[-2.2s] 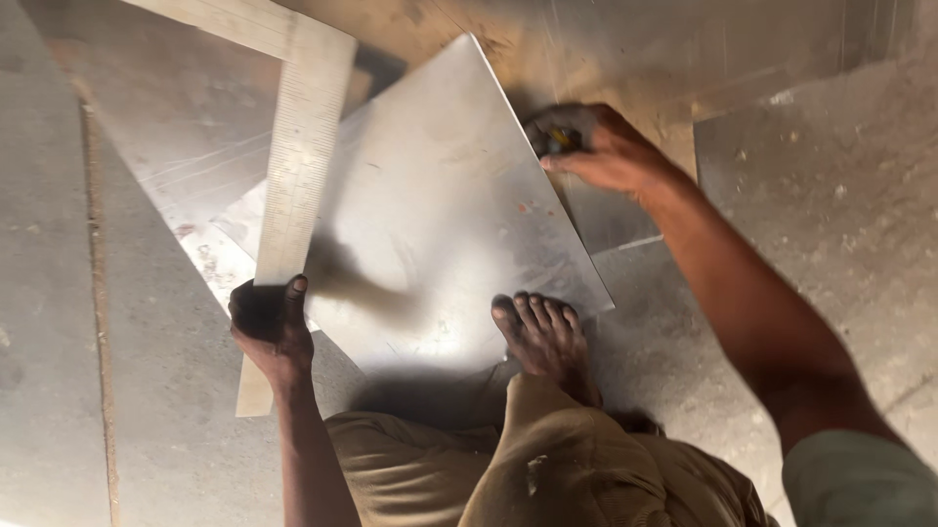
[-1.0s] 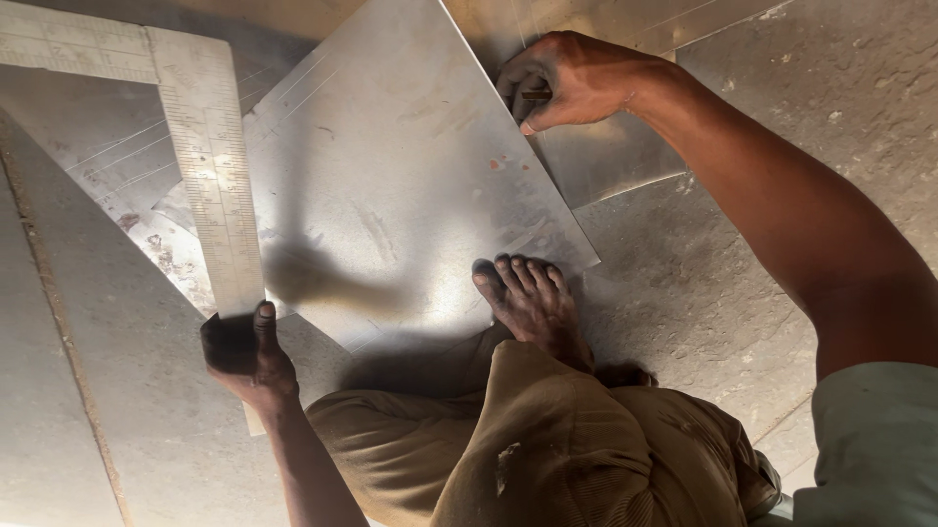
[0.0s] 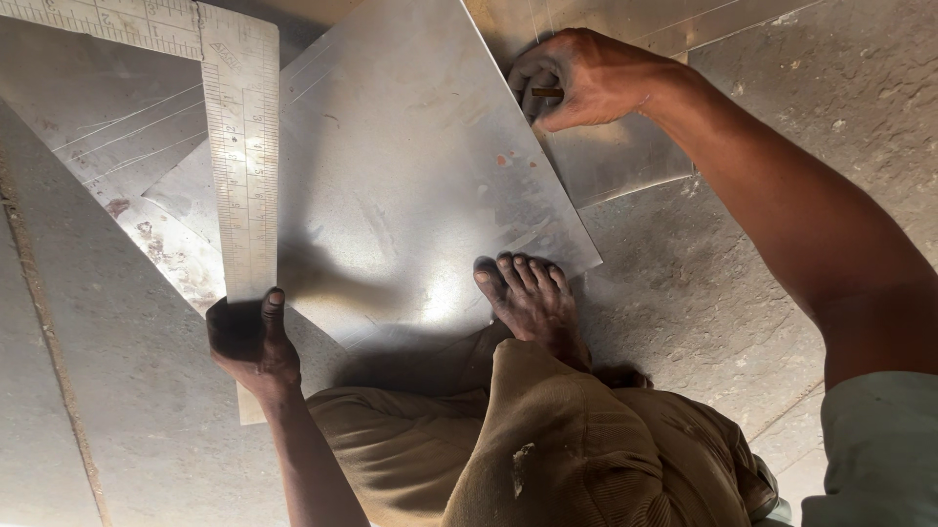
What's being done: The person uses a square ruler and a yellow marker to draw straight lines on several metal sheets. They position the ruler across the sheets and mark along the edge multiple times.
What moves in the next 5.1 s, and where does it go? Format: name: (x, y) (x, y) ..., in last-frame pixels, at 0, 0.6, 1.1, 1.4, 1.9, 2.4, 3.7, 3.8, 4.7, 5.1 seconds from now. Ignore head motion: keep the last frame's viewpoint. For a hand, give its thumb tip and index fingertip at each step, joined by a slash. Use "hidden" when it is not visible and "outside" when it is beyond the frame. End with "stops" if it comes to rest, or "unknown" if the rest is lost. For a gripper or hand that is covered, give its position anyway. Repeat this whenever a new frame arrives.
L-shaped steel square ruler: (243, 158) (269, 161) (276, 147) (264, 111) (270, 89) (257, 101) (271, 63) (272, 59) (263, 55) (266, 52)
yellow marker: (547, 92) (548, 95) outside hidden hidden hidden hidden hidden hidden hidden
left hand: (280, 291)/(257, 308) (281, 288)/(256, 302) (254, 264)/(236, 280) (207, 184)/(214, 188) (313, 89)/(268, 36) outside outside outside outside outside
right hand: (544, 132)/(522, 91) (536, 143)/(519, 91) (526, 30)/outside (542, 140)/(552, 112) (500, 172)/(517, 98) (504, 169)/(518, 124) (508, 154)/(520, 108) (509, 153)/(521, 106) (508, 146)/(521, 99) (513, 146)/(526, 95)

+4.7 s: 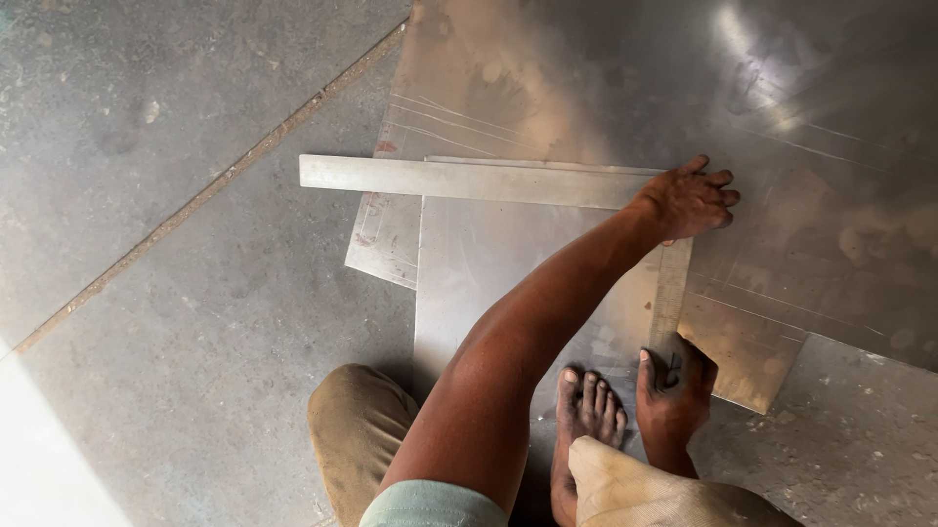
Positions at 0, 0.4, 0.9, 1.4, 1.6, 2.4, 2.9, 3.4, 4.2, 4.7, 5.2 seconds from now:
L-shaped steel square ruler: (545, 186) (548, 186) (557, 184) (552, 182) (554, 180) (541, 180) (542, 180) (541, 182) (574, 182) (569, 178) (543, 180)
yellow marker: hidden hidden hidden hidden hidden hidden hidden hidden (457, 151) (458, 156) (790, 190)
left hand: (658, 240)/(708, 226) (659, 237)/(702, 227) (559, 201)/(479, 170) (546, 198)/(454, 176) (547, 195)/(455, 173) (560, 197)/(452, 177) (561, 199)/(452, 178) (561, 195)/(453, 176) (564, 191)/(472, 173) (557, 189)/(469, 172) (570, 193)/(461, 169)
right hand: (640, 355)/(677, 338) (640, 357)/(677, 338) (648, 352)/(685, 338) (649, 346)/(686, 331) (648, 346)/(685, 330) (651, 341)/(685, 327) (651, 344)/(683, 328) (654, 343)/(690, 329) (468, 151)/(464, 141) (476, 154)/(464, 147) (798, 205)/(798, 178)

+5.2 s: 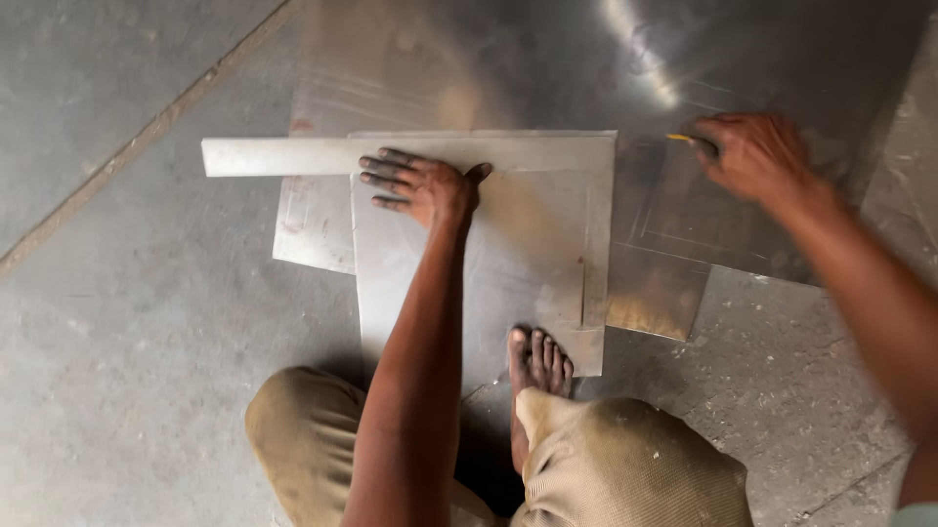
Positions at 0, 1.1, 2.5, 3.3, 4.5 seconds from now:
L-shaped steel square ruler: (462, 154) (476, 182) (470, 183) stops
yellow marker: (684, 139) (613, 344) (609, 358) (609, 358) hidden
left hand: (490, 164)/(378, 150) (590, 216)/(617, 199) (595, 227)/(625, 206) (601, 224)/(623, 206) (588, 225)/(573, 164)
right hand: (693, 152)/(690, 127) (578, 339)/(610, 323) (581, 345)/(611, 333) (584, 345)/(613, 331) (581, 343)/(614, 322)

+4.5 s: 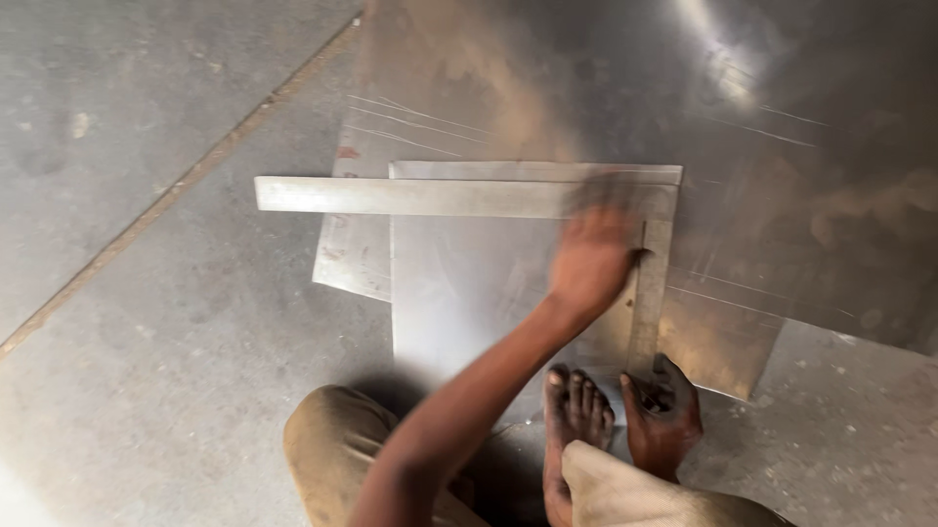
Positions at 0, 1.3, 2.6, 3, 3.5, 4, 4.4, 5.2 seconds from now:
L-shaped steel square ruler: (520, 201) (535, 195) (545, 195) (550, 184) (510, 192) (508, 196) (513, 224) (518, 205)
yellow marker: hidden hidden (485, 164) (548, 176) (626, 190) (702, 204) (660, 390) (739, 274)
left hand: (645, 255)/(636, 190) (570, 209)/(463, 194) (573, 212)/(475, 194) (568, 204)/(482, 182) (563, 207)/(459, 187) (562, 211)/(461, 186) (503, 251)/(484, 202) (469, 230)/(443, 191)
right hand: (623, 378)/(663, 360) (626, 375)/(663, 361) (494, 167)/(489, 156) (485, 176)/(474, 166) (663, 180)/(661, 168) (708, 217)/(721, 190) (625, 393)/(667, 365) (736, 282)/(744, 263)

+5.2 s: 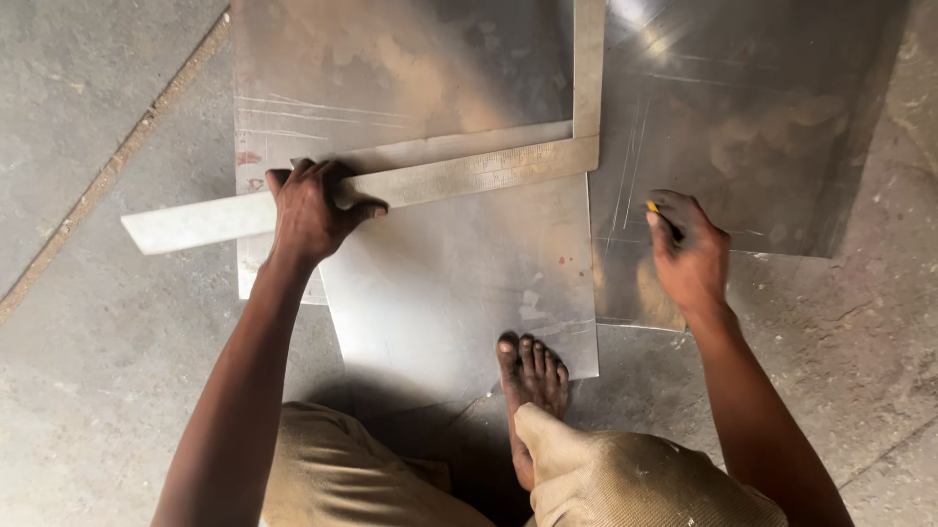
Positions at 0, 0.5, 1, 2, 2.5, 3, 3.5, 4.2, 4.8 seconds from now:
L-shaped steel square ruler: (432, 180) (436, 176) (438, 177) (408, 181) (392, 185) (398, 183) (404, 185) (408, 185) (443, 180)
yellow marker: (654, 209) (627, 202) (586, 195) (594, 196) (579, 184) (566, 213) (553, 242) (539, 211) (408, 220)
left hand: (387, 215)/(352, 179) (383, 207)/(357, 177) (386, 208)/(360, 176) (353, 215)/(317, 180) (324, 220)/(296, 184) (329, 217)/(298, 188) (336, 222)/(289, 191) (314, 227)/(288, 183) (327, 223)/(305, 190)
right hand: (652, 217)/(656, 198) (621, 206)/(622, 189) (573, 201)/(581, 187) (586, 200)/(589, 188) (588, 188)/(585, 187) (581, 196)/(582, 190) (545, 247)/(549, 234) (544, 216)/(552, 200) (408, 229)/(409, 215)

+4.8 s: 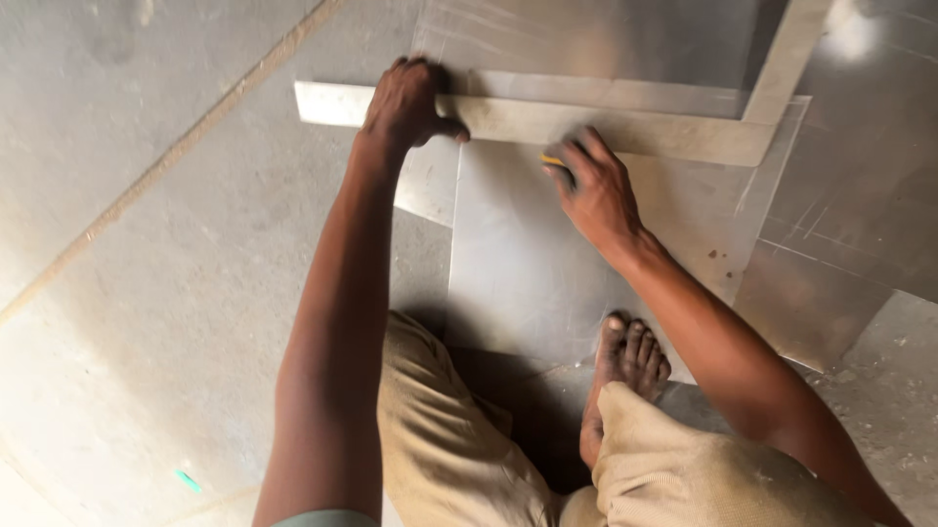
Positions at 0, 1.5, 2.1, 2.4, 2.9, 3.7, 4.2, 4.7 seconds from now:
L-shaped steel square ruler: (594, 127) (582, 123) (578, 125) (579, 124) (579, 120) (580, 128) (573, 192) (589, 235)
yellow marker: (553, 160) (613, 164) (587, 203) (613, 164) (586, 198) (669, 243) (722, 272) (772, 315)
left hand: (460, 143)/(450, 102) (463, 137)/(451, 89) (462, 132)/(451, 87) (463, 133)/(452, 89) (462, 132)/(451, 86) (465, 137)/(454, 93) (483, 211)/(462, 179) (505, 241)/(494, 202)
right hand: (548, 169)/(555, 154) (603, 166)/(607, 154) (586, 204)/(595, 194) (601, 167)/(610, 157) (592, 206)/(597, 204) (572, 189)/(591, 178) (713, 275)/(727, 264) (756, 313)/(772, 301)

